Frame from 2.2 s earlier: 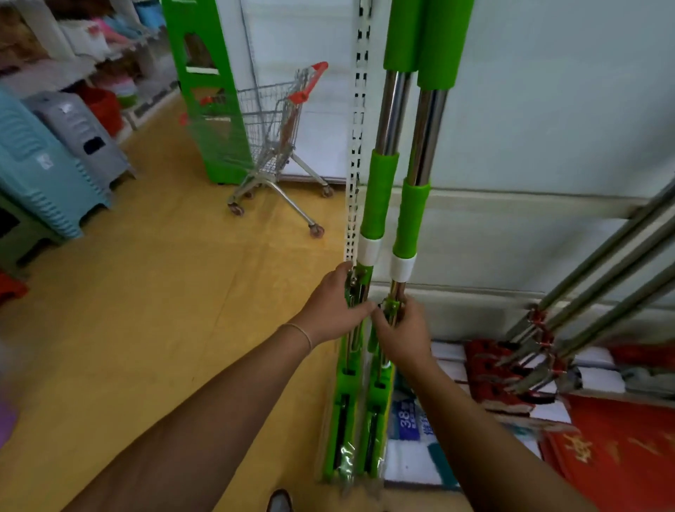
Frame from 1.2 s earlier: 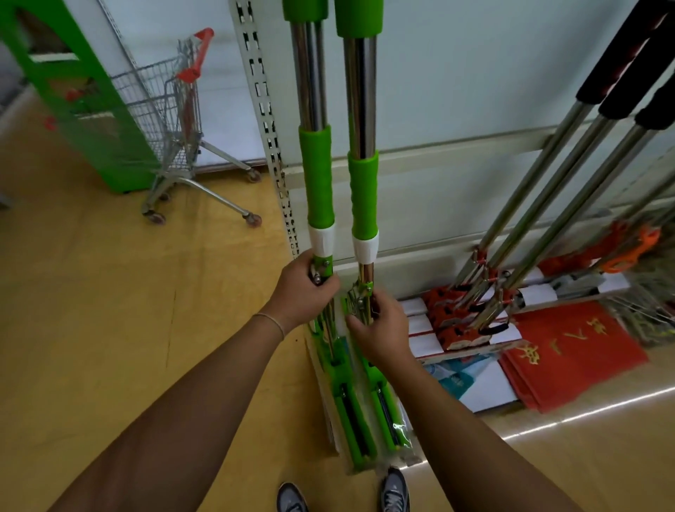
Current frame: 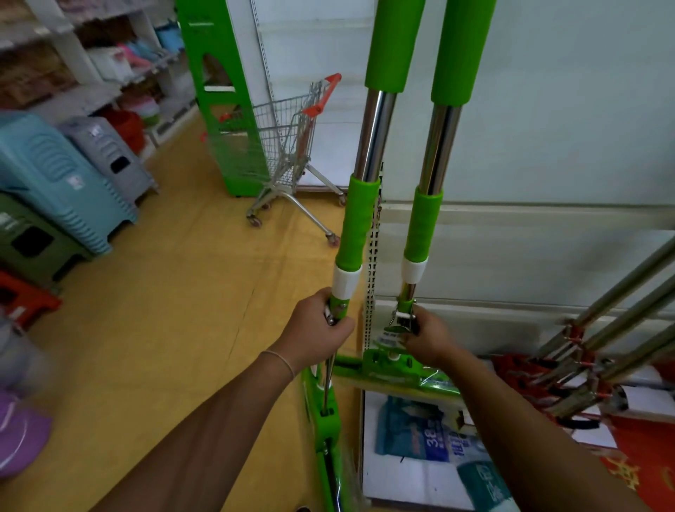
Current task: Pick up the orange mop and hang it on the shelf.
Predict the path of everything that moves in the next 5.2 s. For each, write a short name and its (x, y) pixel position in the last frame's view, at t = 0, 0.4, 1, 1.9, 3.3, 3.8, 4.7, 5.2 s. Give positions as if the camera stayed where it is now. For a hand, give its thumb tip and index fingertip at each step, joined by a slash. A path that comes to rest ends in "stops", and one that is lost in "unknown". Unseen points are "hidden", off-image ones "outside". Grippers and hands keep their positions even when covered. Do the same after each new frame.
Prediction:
green sponge mop: (356, 224) (344, 223) (351, 223) (351, 216) (378, 223) (381, 222) (392, 218) (393, 216)
green sponge mop: (422, 227) (414, 214) (419, 213) (421, 200) (438, 209) (444, 213) stops
left hand: (347, 317)/(340, 317) (334, 316)/(324, 316) (342, 315)/(332, 316) (347, 307)/(339, 307) (376, 323)/(367, 324) (380, 317)/(369, 316) (399, 287)/(388, 287) (406, 278)/(397, 271)
right hand: (406, 337)/(397, 312) (400, 319)/(391, 302) (383, 299)/(394, 291) (392, 288)/(402, 277) (396, 360)/(410, 323) (352, 391)/(359, 364) (396, 350)/(396, 323) (407, 293)/(422, 281)

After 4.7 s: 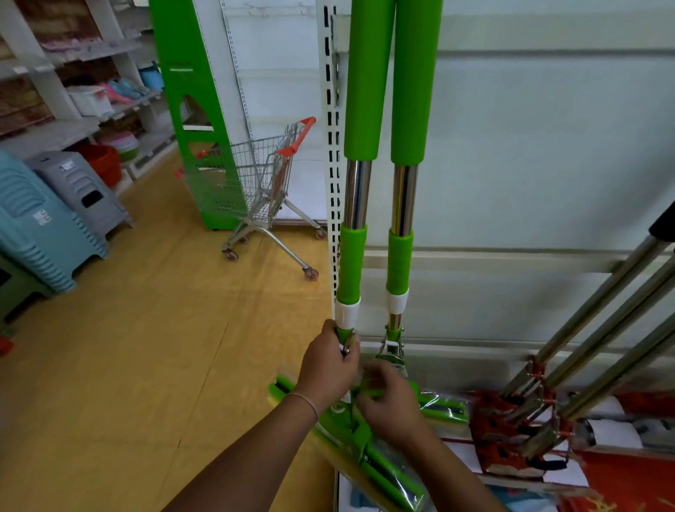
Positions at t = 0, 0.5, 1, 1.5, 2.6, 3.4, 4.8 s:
green sponge mop: (350, 264) (352, 263) (354, 261) (312, 243) (303, 224) (327, 230) (384, 235)
green sponge mop: (399, 263) (395, 263) (401, 264) (395, 275) (443, 327) (413, 349) (399, 319)
left hand: (357, 333)/(347, 332) (364, 324)/(357, 315) (363, 327)/(354, 317) (313, 311)/(305, 305) (301, 289)/(295, 282) (330, 295)/(323, 290) (384, 302)/(379, 291)
right hand: (358, 398)/(358, 369) (367, 338)/(381, 325) (377, 327)/(392, 316) (373, 343)/(376, 347) (413, 401)/(416, 399) (385, 425)/(391, 422) (374, 381)/(378, 378)

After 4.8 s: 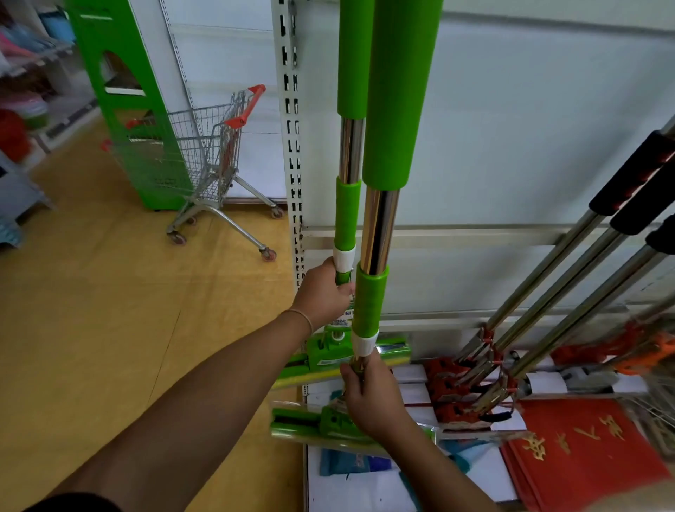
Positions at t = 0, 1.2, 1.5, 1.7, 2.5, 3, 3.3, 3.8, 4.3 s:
green sponge mop: (347, 214) (329, 198) (329, 198) (329, 198) (329, 198) (329, 198) (329, 198) (329, 198) hidden
green sponge mop: (368, 302) (337, 261) (343, 253) (346, 251) (347, 248) (339, 250) (340, 248) (338, 247) (342, 237)
left hand: (349, 283)/(344, 273) (356, 234)/(333, 233) (363, 223)/(340, 219) (366, 222)/(341, 217) (368, 223)/(345, 215) (355, 293)/(343, 275) (351, 290)/(338, 274) (356, 291)/(335, 273) (358, 247)/(338, 265)
right hand: (343, 364)/(347, 360) (310, 334)/(315, 319) (318, 319)/(324, 318) (319, 337)/(337, 322) (323, 341)/(338, 326) (329, 350)/(349, 294) (339, 335)/(349, 290) (351, 339)/(370, 301) (351, 324)/(347, 307)

